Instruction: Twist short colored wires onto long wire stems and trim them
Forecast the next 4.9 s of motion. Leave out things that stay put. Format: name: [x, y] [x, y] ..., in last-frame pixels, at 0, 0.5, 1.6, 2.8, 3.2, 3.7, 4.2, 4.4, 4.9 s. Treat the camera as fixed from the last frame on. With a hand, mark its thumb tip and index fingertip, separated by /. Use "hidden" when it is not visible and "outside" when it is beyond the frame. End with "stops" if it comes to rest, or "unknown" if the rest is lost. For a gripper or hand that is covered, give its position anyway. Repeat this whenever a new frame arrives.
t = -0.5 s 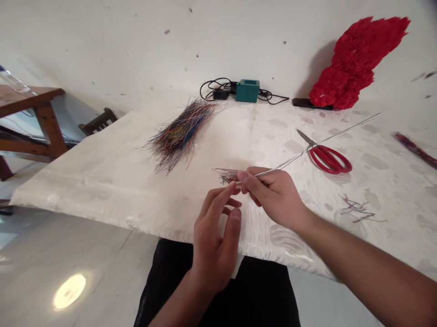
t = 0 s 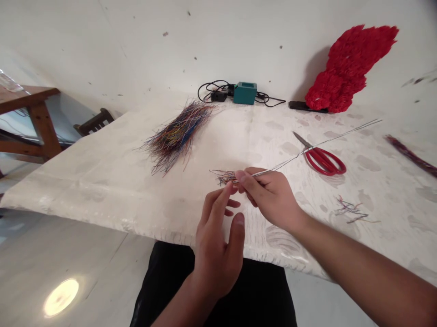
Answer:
twisted wire stem bunch: [301, 153] [300, 155] [300, 154] [300, 153] [300, 155] [299, 154] [279, 153] stops
left hand: [240, 217]/[239, 184] [240, 217]/[239, 184] [242, 218]/[238, 184] [242, 220]/[237, 185] [240, 217]/[235, 183] [239, 217]/[237, 185] [228, 202]/[233, 200] [228, 205]/[232, 203] [227, 203]/[232, 209]
right hand: [239, 172]/[242, 200] [239, 171]/[242, 199] [239, 172]/[245, 200] [238, 178]/[243, 202] [237, 176]/[243, 202] [236, 176]/[244, 205] [226, 190]/[246, 215] stops

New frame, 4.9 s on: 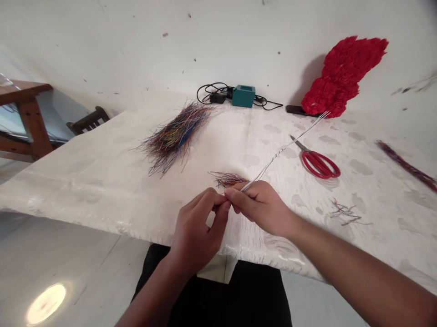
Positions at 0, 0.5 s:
twisted wire stem bunch: [276, 155] [255, 159]
left hand: [226, 205]/[230, 212] [223, 218]/[223, 228]
right hand: [225, 191]/[242, 217] [232, 181]/[248, 207]

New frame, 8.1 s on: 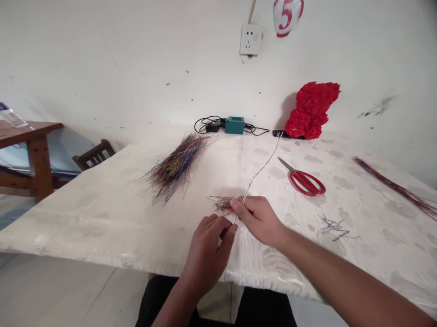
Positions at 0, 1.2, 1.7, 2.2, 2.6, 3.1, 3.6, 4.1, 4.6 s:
twisted wire stem bunch: [255, 176] [394, 166] [416, 182] hidden hidden hidden hidden hidden hidden
right hand: [232, 202]/[247, 218] [393, 169]/[392, 179] [413, 187]/[417, 191] [410, 184]/[416, 187] [311, 177]/[303, 177] [267, 189]/[263, 191] [265, 191]/[263, 195] stops

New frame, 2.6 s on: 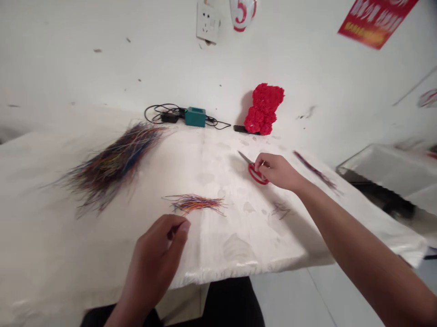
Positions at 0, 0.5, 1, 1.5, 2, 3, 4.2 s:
long thin blue wire: hidden hidden hidden hidden hidden [90, 123] [240, 158]
left hand: [184, 225]/[184, 231] [182, 224]/[169, 248] [134, 194]/[144, 197] [131, 165]/[130, 167] [132, 163]/[129, 164] [47, 108]/[45, 116] [155, 169]/[158, 170]
right hand: [262, 170]/[256, 170] [226, 184]/[223, 186] [224, 186]/[222, 190] [222, 185]/[224, 191] [221, 184]/[224, 191] [222, 184]/[224, 190] [214, 181]/[225, 194]

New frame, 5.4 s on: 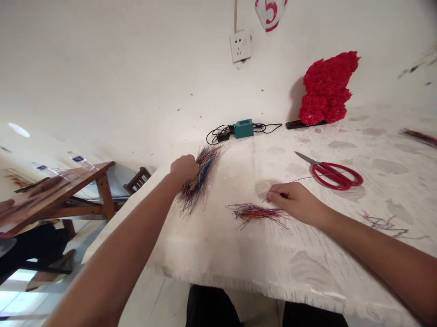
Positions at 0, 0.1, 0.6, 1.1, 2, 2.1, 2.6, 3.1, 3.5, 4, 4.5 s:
long thin blue wire: [290, 183] [289, 182] [290, 171] [282, 175] [286, 170] [286, 170] [285, 171] [288, 170] [288, 171] [291, 171] [286, 170]
long thin dark wire: hidden [198, 166] [204, 161] [289, 182] [297, 162] [296, 163] [291, 160] [298, 160] [298, 160] [303, 163] [300, 167]
left hand: [198, 168]/[195, 171] [195, 165]/[191, 170] [194, 155]/[196, 163] [260, 185]/[260, 191] [266, 194]/[267, 199] [267, 195]/[268, 199] [270, 195]/[269, 206] [268, 195]/[267, 205] [267, 197]/[269, 204] [271, 197]/[274, 201] [272, 199]/[274, 204]
right hand: [269, 195]/[277, 208] [269, 195]/[278, 209] [267, 191]/[272, 206] [267, 189]/[271, 203] [267, 184]/[278, 202] [267, 184]/[278, 201] [268, 184]/[280, 200] [270, 183]/[279, 199] [267, 186]/[276, 200] [270, 184]/[281, 197] [270, 187]/[284, 202]

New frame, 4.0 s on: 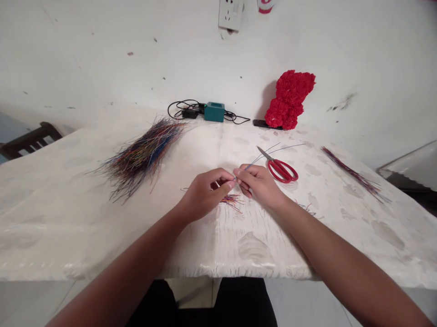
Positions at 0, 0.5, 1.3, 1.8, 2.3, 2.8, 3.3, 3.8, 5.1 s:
long thin blue wire: [256, 160] [252, 159] [250, 160] [255, 162] [256, 161] [252, 162] [246, 153] [245, 153] [252, 156]
long thin dark wire: [268, 153] [265, 157] [265, 156] [269, 159] [260, 157] [256, 160] [253, 147] [255, 147] [263, 154]
left hand: [233, 183]/[235, 187] [234, 185]/[234, 190] [230, 185]/[230, 192] [229, 186]/[229, 191] [229, 192]/[224, 197] [229, 184]/[226, 192] [231, 184]/[227, 192] [233, 188]/[232, 192] [230, 186]/[232, 191]
right hand: [235, 170]/[242, 184] [234, 173]/[244, 189] [232, 174]/[240, 191] [231, 174]/[240, 192] [245, 161]/[252, 179] [230, 175]/[241, 191] stops

